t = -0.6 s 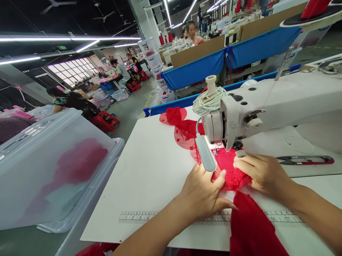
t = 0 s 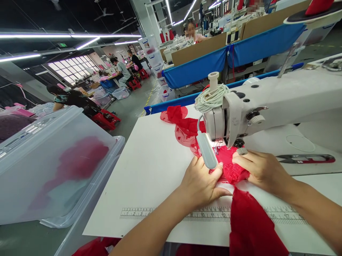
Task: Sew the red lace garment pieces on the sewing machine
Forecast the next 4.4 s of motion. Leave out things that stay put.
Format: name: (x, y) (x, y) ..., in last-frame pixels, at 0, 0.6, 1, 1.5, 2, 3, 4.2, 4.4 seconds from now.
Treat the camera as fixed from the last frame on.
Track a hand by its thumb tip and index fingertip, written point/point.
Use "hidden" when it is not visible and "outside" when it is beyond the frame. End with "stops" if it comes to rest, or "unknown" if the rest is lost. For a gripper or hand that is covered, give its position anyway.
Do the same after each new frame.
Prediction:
red lace garment piece: (227, 162) (227, 161) (226, 160) (225, 160) (226, 156) stops
left hand: (235, 200)/(221, 165) (239, 205)/(221, 165) (235, 198)/(221, 163) (228, 181)/(218, 163) unknown
right hand: (252, 163)/(241, 170) (249, 161)/(245, 170) (250, 162)/(245, 169) (237, 165)/(230, 162) (238, 166)/(229, 166) (232, 160)/(226, 164) (242, 164)/(231, 166) (243, 165)/(236, 172)

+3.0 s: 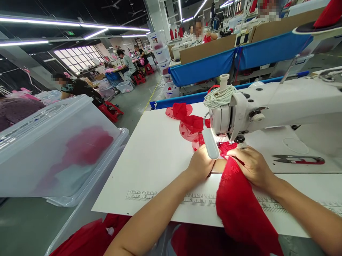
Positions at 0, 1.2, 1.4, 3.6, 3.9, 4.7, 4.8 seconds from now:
red lace garment piece: (223, 149) (225, 150) (225, 151) (224, 151) (224, 151) (198, 136) (198, 135)
red lace garment piece: (242, 210) (240, 210) (240, 208) (239, 205) (239, 205) (236, 198) (236, 197)
left hand: (215, 154)/(218, 159) (220, 161)/(214, 170) (219, 163)/(214, 172) (240, 197)/(221, 160) (241, 197)/(221, 159) (242, 190)/(224, 158) (243, 193)/(223, 160)
right hand: (232, 154)/(226, 157) (241, 159)/(230, 160) (241, 159)/(234, 166) (240, 152)/(235, 160) (240, 151)/(235, 159) (236, 161)/(223, 161) (236, 161)/(224, 160)

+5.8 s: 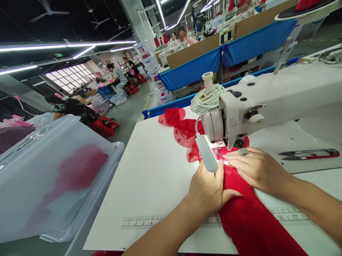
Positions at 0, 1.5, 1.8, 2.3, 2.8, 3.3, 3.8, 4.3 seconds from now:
red lace garment piece: (192, 142) (193, 141) (193, 141) (193, 140) (192, 140) (183, 132) (180, 125) (188, 132)
red lace garment piece: (247, 213) (249, 214) (248, 211) (250, 211) (246, 212) (243, 212) (243, 212) (249, 222)
left hand: (247, 198)/(222, 161) (235, 183)/(223, 163) (227, 182)/(223, 163) (224, 180)/(223, 166) (220, 182)/(221, 161) (201, 158)/(206, 151) (188, 142)/(192, 135) (220, 202)/(217, 210)

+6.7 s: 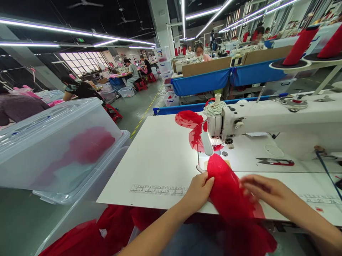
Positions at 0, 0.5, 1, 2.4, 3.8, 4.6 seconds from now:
left hand: (221, 179)/(218, 188) (220, 172)/(219, 176) (214, 175)/(212, 165) (208, 173)/(212, 173) (203, 166)/(208, 170) (212, 166)/(211, 166)
right hand: (246, 193)/(243, 188) (224, 165)/(226, 173) (231, 169)/(231, 170) (230, 172)/(234, 178) (222, 166)/(213, 164) (227, 165)/(216, 163)

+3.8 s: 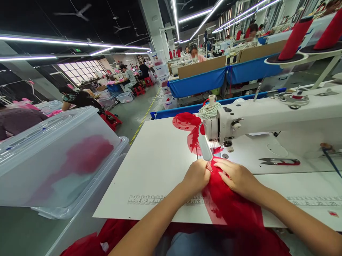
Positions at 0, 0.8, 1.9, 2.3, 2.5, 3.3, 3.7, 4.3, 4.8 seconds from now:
red lace garment piece: (231, 199) (232, 195) (232, 194) (233, 194) (232, 195) (233, 195) (233, 193) (234, 194) (233, 191)
left hand: (203, 171)/(208, 175) (213, 170)/(212, 170) (213, 171)/(212, 169) (212, 170)/(211, 166) (212, 169)/(210, 165) (211, 168)/(210, 165) (211, 167)/(209, 166) (223, 179)/(212, 173) (227, 188)/(214, 169)
right hand: (222, 170)/(213, 167) (229, 169)/(216, 167) (229, 167)/(220, 168) (229, 166)/(219, 166) (229, 164)/(220, 165) (227, 163)/(221, 166) (223, 161)/(220, 165) (229, 167)/(219, 167) (233, 168)/(221, 169)

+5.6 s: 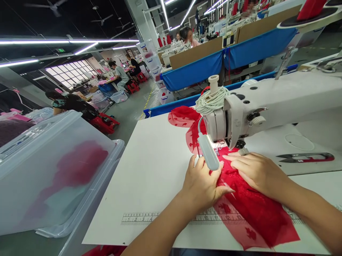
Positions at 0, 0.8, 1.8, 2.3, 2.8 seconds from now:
red lace garment piece: (251, 203) (250, 203) (247, 200) stops
left hand: (236, 191)/(222, 163) (242, 199)/(221, 171) (234, 189)/(219, 165) (232, 188)/(220, 161) (230, 210)/(227, 216)
right hand: (241, 166)/(231, 170) (247, 169)/(228, 171) (245, 166)/(228, 167) (242, 164)/(225, 164) (262, 186)/(238, 185)

